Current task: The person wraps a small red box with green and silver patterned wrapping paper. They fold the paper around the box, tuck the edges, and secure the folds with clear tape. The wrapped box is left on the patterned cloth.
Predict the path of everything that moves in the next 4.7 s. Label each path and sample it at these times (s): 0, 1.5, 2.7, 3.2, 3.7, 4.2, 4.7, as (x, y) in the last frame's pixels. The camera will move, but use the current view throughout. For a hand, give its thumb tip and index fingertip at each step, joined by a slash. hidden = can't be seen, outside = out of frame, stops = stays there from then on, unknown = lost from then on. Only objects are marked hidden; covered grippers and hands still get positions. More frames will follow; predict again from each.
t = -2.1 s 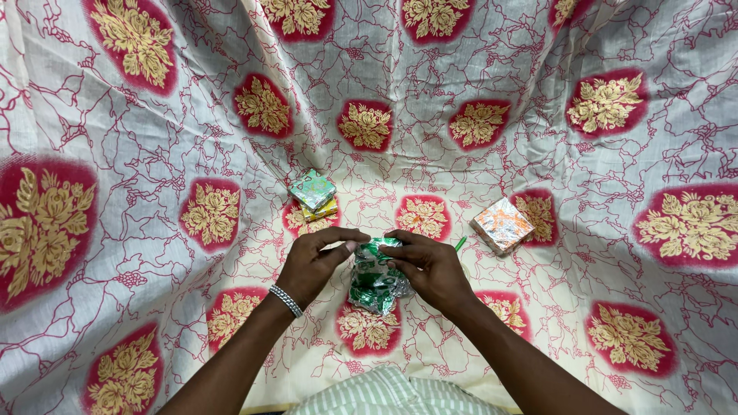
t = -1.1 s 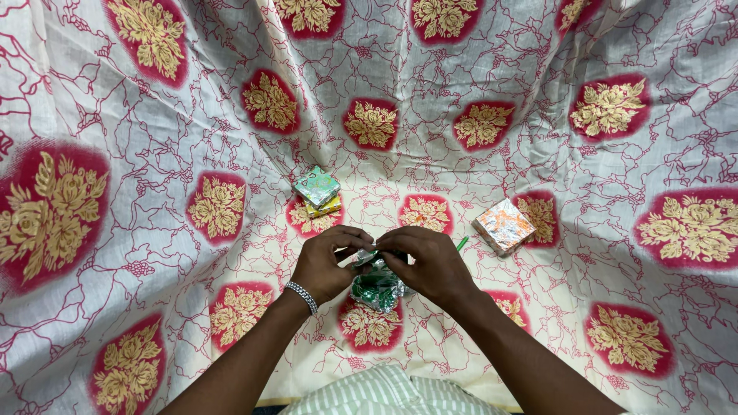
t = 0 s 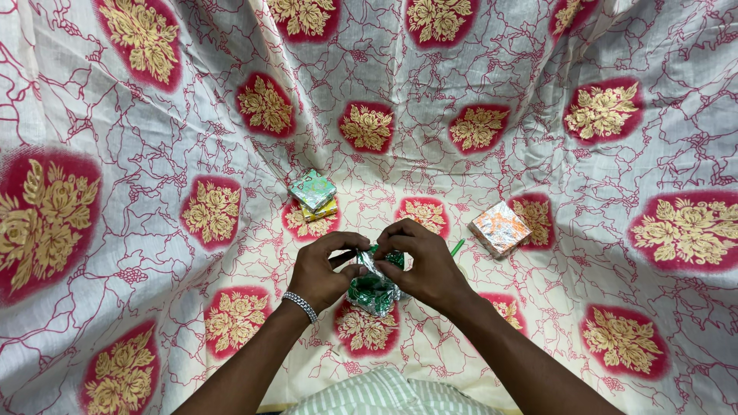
box in green and silver wrapping paper: (374, 277) (376, 277) (398, 278) (397, 277) (402, 277) stops
left hand: (363, 272)/(366, 245) (360, 272)/(373, 254) (396, 275)/(391, 254) (393, 270)/(394, 246) (383, 268)/(388, 258) (390, 267)/(386, 262) (392, 268)/(401, 257)
right hand: (380, 267)/(378, 254) (394, 274)/(385, 263) (414, 269)/(396, 257) (403, 267)/(408, 265) (398, 284)/(408, 267) (403, 284)/(417, 272) (407, 276)/(417, 277)

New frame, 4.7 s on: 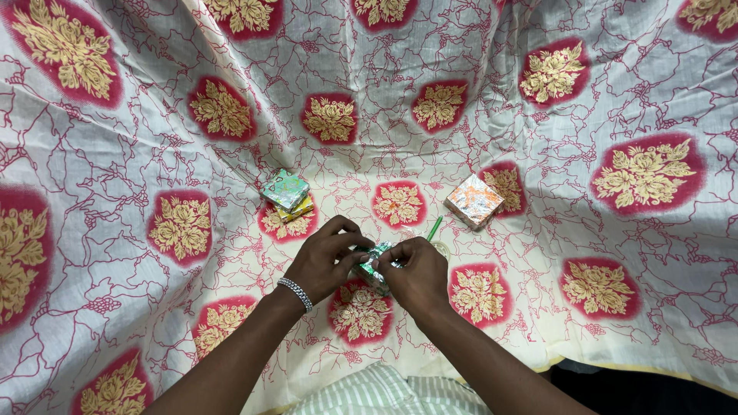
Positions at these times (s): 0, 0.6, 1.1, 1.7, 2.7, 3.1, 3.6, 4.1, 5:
box in green and silver wrapping paper: (376, 266) (373, 269) (371, 268) stops
roll of clear tape: (439, 251) (439, 251) hidden hidden (407, 240) (367, 242) (363, 237) (365, 237) (362, 243)
left hand: (360, 258)/(368, 245) (362, 256)/(362, 248) (359, 259)/(356, 243) (364, 263)/(365, 253) (353, 260)/(352, 242) (349, 262)/(352, 252) (354, 260)/(343, 245) stops
right hand: (377, 263)/(388, 262) (373, 263)/(382, 266) (378, 257)/(375, 254) (376, 257)/(373, 252) (403, 248)/(394, 224) (373, 251)/(357, 226) (370, 252)/(355, 224) (365, 257)/(354, 224) (362, 239)/(353, 231)

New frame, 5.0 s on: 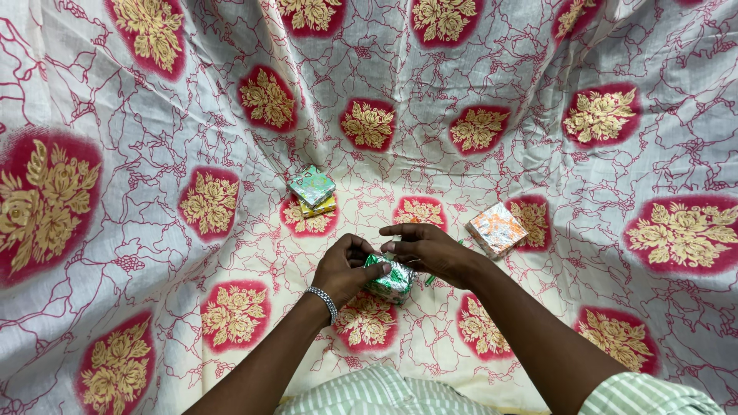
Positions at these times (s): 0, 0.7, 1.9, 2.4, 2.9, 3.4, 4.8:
box in green and silver wrapping paper: (390, 278) (391, 277) (381, 276) (375, 276) (361, 270) (346, 263) (351, 263)
left hand: (387, 269)/(370, 251) (387, 273)/(369, 262) (389, 272)/(379, 277) (395, 276)/(376, 277) (394, 272)/(374, 272) (374, 262)/(352, 264) (380, 260)/(362, 264)
right hand: (391, 247)/(382, 238) (404, 256)/(395, 282) (395, 278)/(395, 258) (399, 277)/(400, 262) (400, 269)/(396, 251) (383, 259)/(384, 244) (446, 242)/(430, 237)

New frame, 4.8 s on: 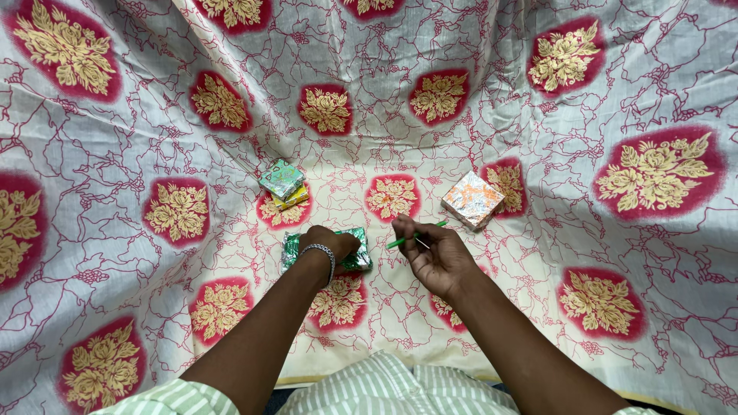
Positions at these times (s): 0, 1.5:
thin green pen: (416, 234) (378, 241)
right hand: (419, 218)/(402, 215) (365, 254)/(364, 246)

